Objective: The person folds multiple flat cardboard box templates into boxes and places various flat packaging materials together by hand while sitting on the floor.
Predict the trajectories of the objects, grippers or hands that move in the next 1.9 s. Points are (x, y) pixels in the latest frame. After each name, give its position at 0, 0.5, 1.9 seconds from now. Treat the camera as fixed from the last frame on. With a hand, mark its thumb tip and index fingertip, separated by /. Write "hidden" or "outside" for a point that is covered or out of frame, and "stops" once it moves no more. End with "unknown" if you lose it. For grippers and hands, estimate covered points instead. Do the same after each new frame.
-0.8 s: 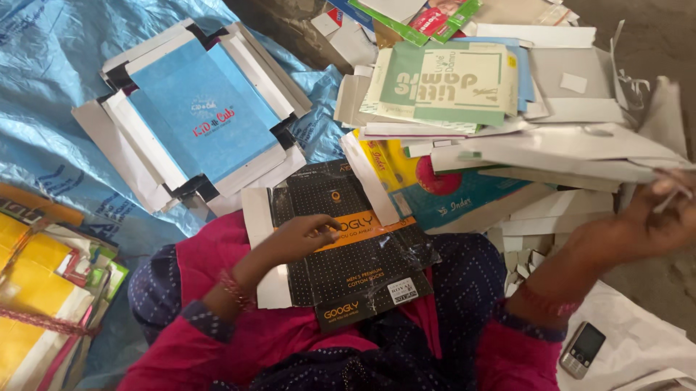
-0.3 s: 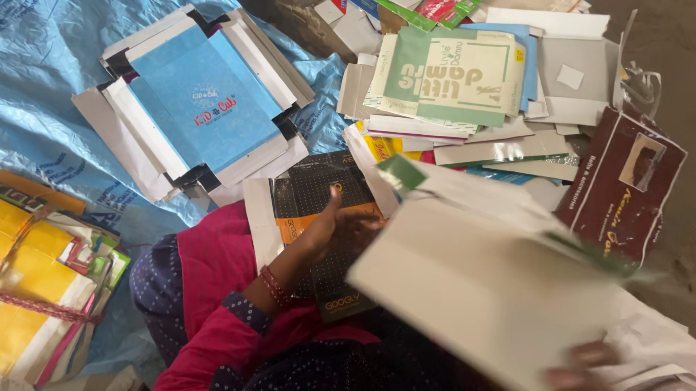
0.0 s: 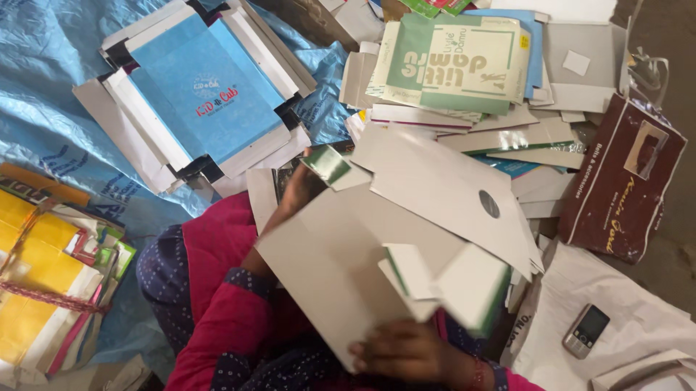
white and green flattened cardboard box: (391, 239) (393, 223) (413, 221)
small green cardboard flap: (326, 165) (328, 175) (563, 171)
left hand: (306, 151)/(340, 158) (312, 176)/(328, 163) (336, 197)/(311, 157)
right hand: (374, 360)/(363, 360) (398, 256)/(388, 246) (549, 192)/(549, 189)

